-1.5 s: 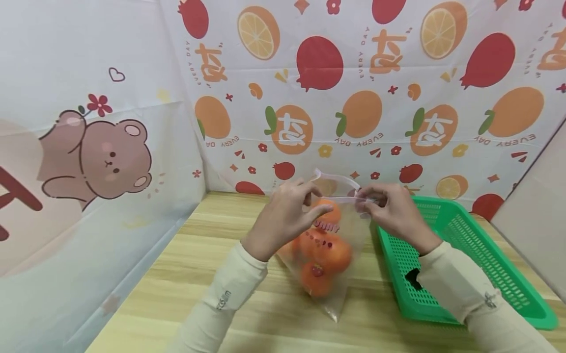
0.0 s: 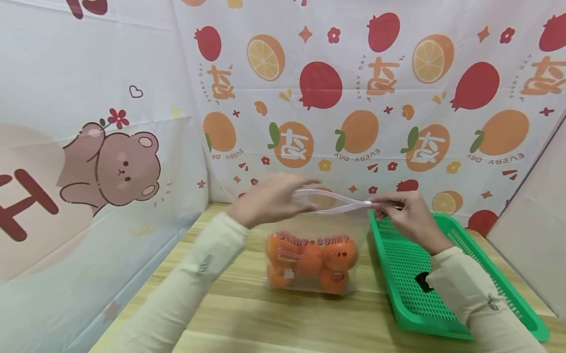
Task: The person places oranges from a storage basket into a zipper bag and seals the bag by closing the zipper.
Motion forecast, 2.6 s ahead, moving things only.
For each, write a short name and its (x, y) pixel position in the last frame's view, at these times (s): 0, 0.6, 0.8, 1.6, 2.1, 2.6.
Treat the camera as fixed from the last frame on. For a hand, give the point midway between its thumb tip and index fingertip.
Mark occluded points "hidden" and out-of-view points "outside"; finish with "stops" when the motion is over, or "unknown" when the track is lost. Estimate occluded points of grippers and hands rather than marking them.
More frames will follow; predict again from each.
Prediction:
clear zipper bag of oranges: (314, 245) (317, 246) (321, 247) (326, 247) (321, 281) hidden
left hand: (306, 201) (356, 210) (328, 207) (263, 205) (262, 215) unknown
right hand: (357, 207) (362, 206) (371, 207) (383, 212) (367, 219) unknown

